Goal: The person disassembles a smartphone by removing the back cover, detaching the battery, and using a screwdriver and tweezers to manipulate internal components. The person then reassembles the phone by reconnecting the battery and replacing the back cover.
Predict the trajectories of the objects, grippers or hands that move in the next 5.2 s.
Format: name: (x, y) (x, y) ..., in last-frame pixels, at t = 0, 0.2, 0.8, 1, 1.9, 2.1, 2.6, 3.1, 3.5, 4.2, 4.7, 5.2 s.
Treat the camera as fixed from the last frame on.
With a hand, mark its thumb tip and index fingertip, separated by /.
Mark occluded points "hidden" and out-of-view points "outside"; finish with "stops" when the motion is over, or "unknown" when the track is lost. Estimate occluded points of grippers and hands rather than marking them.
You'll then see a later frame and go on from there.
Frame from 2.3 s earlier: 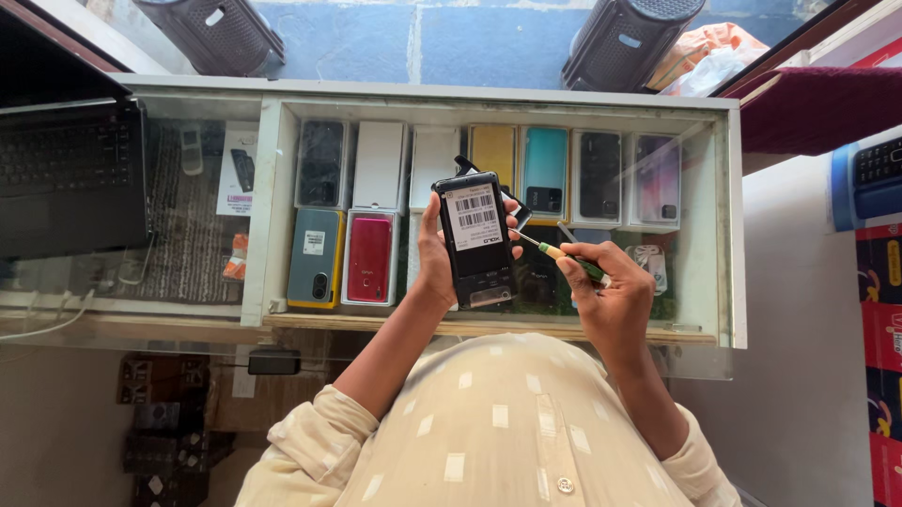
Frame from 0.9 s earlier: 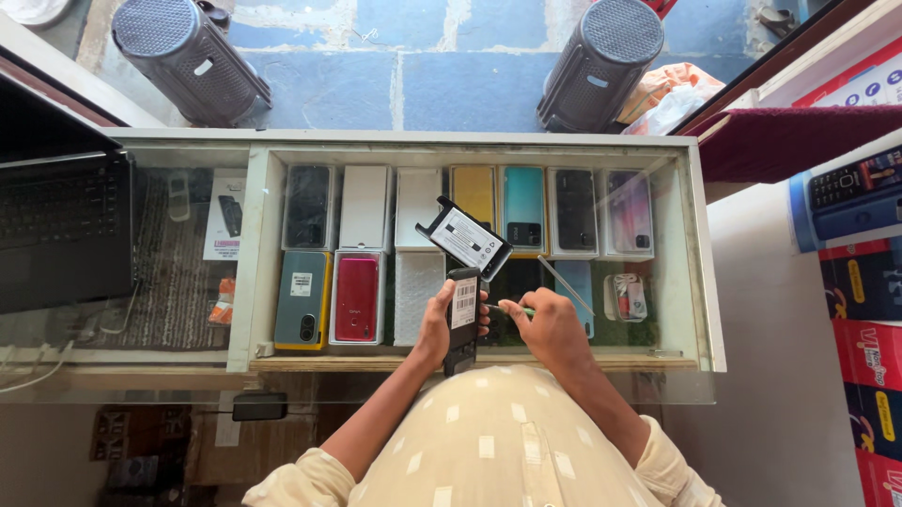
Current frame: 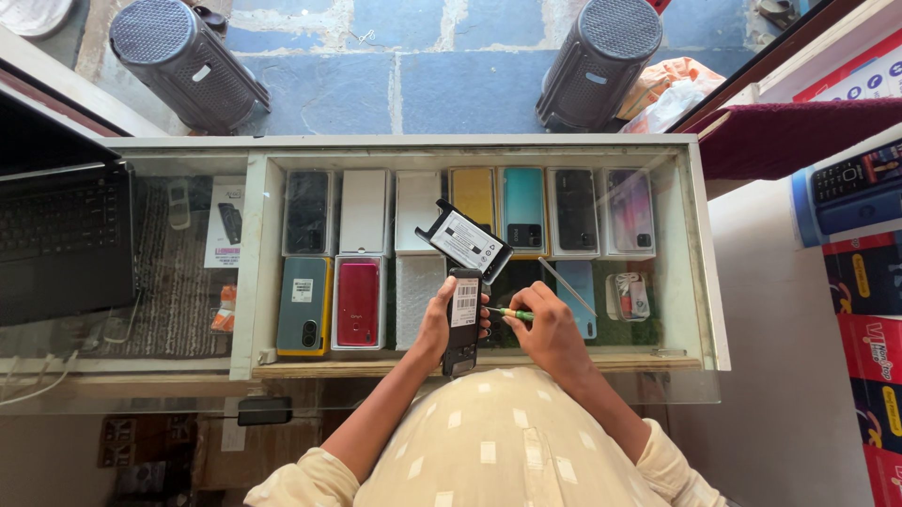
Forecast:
black smartphone body with barcode label: (462, 323) (463, 321) (465, 322) (465, 322) (465, 310) (466, 311) (466, 310) (466, 310) (461, 301) (465, 285) stops
green and yellow screwdriver: (516, 313) (519, 311) (524, 312) (526, 311) (519, 308) (524, 307) (526, 308) (525, 307) (526, 305) (540, 294) (540, 290) (523, 298)
left hand: (449, 277)/(483, 297) (449, 279)/(483, 298) (451, 277)/(484, 298) (451, 277)/(485, 298) (458, 275)/(485, 285) (462, 276)/(487, 284) (461, 275)/(486, 286) (461, 273)/(486, 284) (446, 255)/(486, 275) (451, 242)/(486, 259) (444, 240)/(485, 254) (411, 257)/(463, 238)
right hand: (507, 317)/(518, 311) (507, 312)/(515, 306) (514, 309)/(519, 292) (515, 311)/(522, 280) (523, 300)/(522, 288) (515, 314)/(525, 287) (513, 313)/(526, 289) (512, 312)/(522, 297) (519, 311)/(527, 301) (534, 295)/(541, 291) (536, 289)/(540, 287) (511, 305)/(508, 311)

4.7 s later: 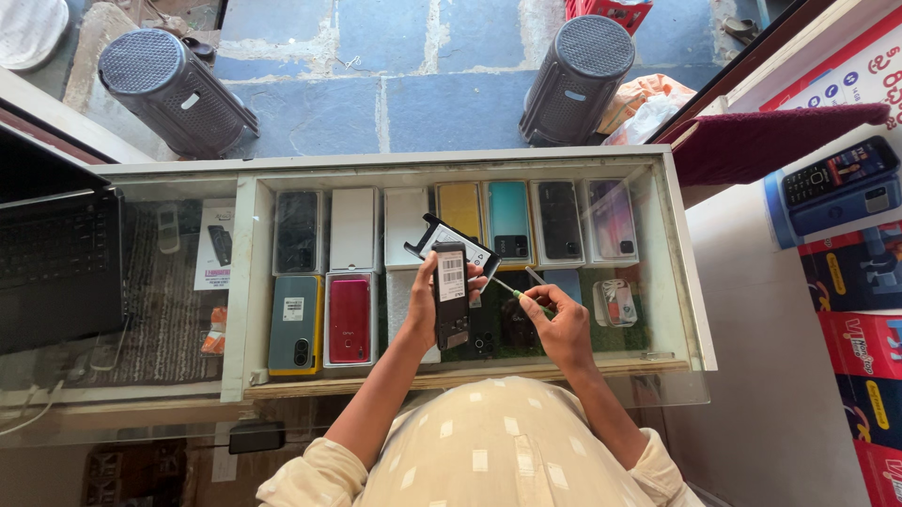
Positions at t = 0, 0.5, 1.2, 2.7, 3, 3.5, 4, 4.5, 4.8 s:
black smartphone body with barcode label: (451, 294) (446, 298) (475, 327) (471, 332) (472, 329) (479, 327) stops
green and yellow screwdriver: (527, 299) (511, 307) (531, 311) (510, 307) (509, 308) (505, 306) hidden hidden hidden
left hand: (430, 254)/(472, 265) (397, 272)/(448, 251) (459, 347)/(439, 286) (441, 340)/(432, 306) (461, 351)/(437, 297) (472, 360)/(455, 303) stops
right hand: (523, 298)/(527, 295) (500, 315)/(498, 321) (513, 320)/(525, 311) (517, 311)/(517, 303) (512, 309)/(514, 302) (506, 305)/(512, 299) (492, 300)/(514, 292) (501, 297)/(497, 290) (497, 298)/(490, 287)

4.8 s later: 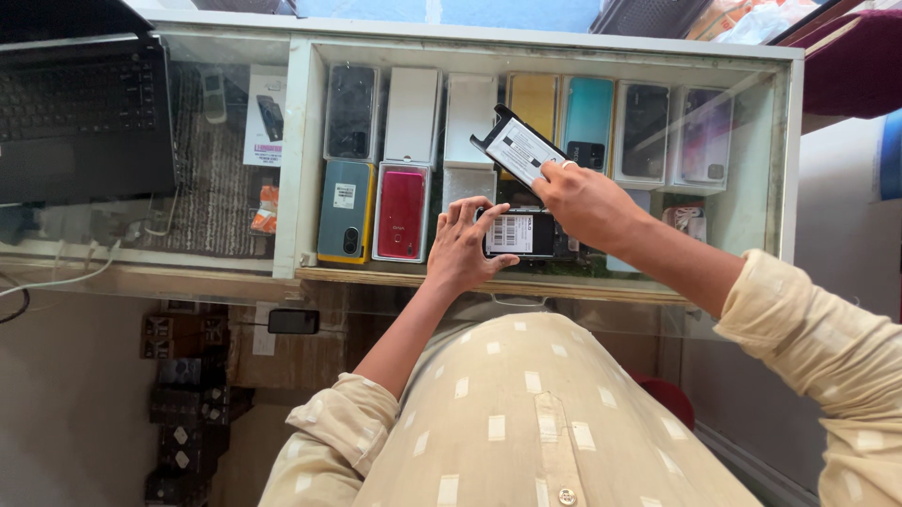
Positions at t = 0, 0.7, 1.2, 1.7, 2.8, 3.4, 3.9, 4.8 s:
green and yellow screwdriver: hidden hidden hidden hidden hidden (594, 200) (595, 220) (559, 212)
left hand: (515, 266)/(504, 206) (515, 265)/(505, 206) (514, 268)/(505, 206) (523, 250)/(515, 202) (539, 220)/(535, 209) (540, 200)/(538, 197) (531, 202)/(529, 191) (511, 224)/(511, 209)
right hand: (554, 204)/(548, 191) (560, 208)/(541, 198) (557, 208)/(538, 196) (555, 209)/(534, 189) (548, 206)/(552, 198) (594, 203)/(602, 193) (598, 220)/(602, 212) (563, 214)/(574, 210)

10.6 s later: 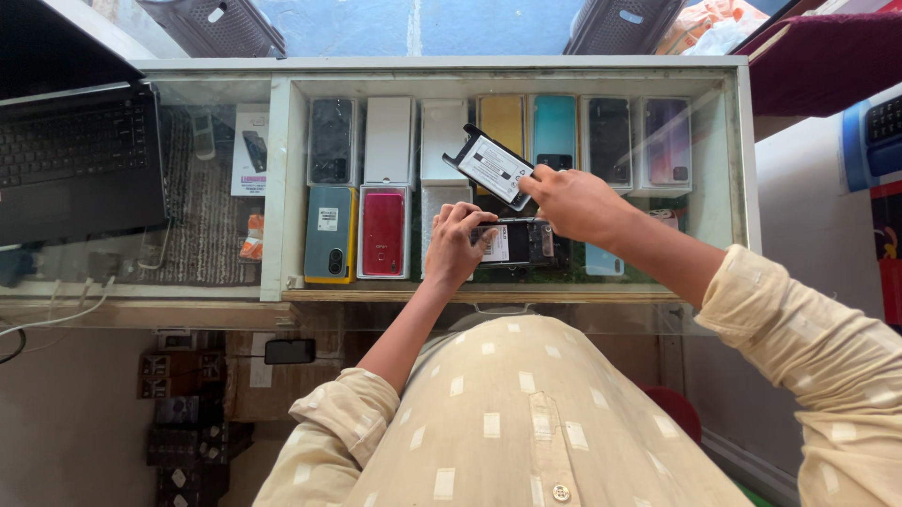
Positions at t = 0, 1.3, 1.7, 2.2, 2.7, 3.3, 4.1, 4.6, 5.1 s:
green and yellow screwdriver: hidden (576, 204) (583, 220) (584, 226) (567, 213) (549, 210) (567, 221) stops
left hand: (495, 233)/(492, 218) (531, 217)/(527, 214) (527, 198)/(519, 194) (521, 218)/(517, 197) (513, 265)/(507, 209) (514, 267)/(509, 209) (498, 234)/(492, 211) (494, 236)/(481, 203) (505, 263)/(480, 199)
right hand: (543, 217)/(530, 187) (569, 206)/(578, 197) (583, 222)/(589, 214) (584, 228)/(588, 221) (570, 218)/(573, 210) (553, 208)/(569, 205) (585, 226)/(592, 213) (565, 236)/(577, 214) (574, 230)/(583, 211)

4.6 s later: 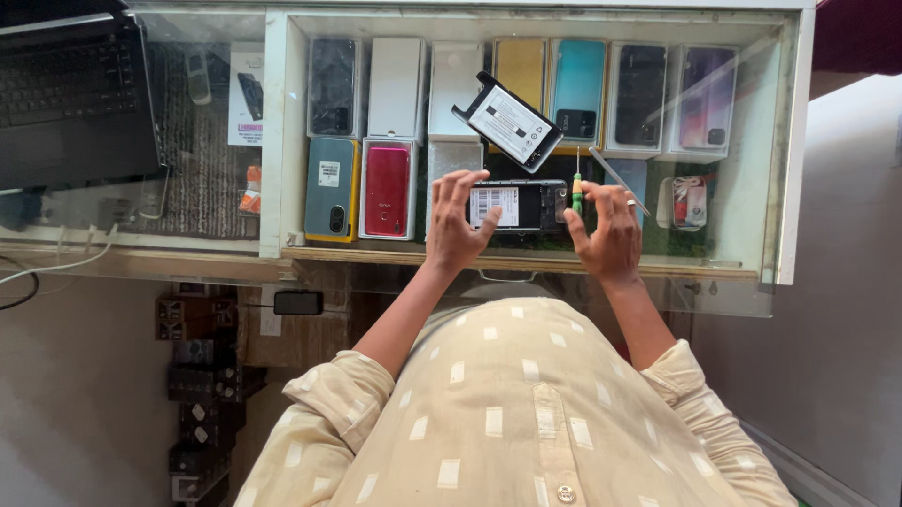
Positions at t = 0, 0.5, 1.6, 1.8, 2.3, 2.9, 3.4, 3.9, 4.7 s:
green and yellow screwdriver: (576, 189) (580, 191) (564, 222) hidden hidden hidden hidden hidden hidden
left hand: (496, 209)/(483, 174) (507, 238)/(483, 169) stops
right hand: (571, 213)/(586, 190) (583, 206)/(593, 185) (573, 225)/(578, 220) (557, 212)/(573, 211) (542, 216)/(569, 213) (536, 228)/(557, 212) (540, 220)/(555, 203) (545, 216)/(546, 196) (537, 209)/(558, 197)

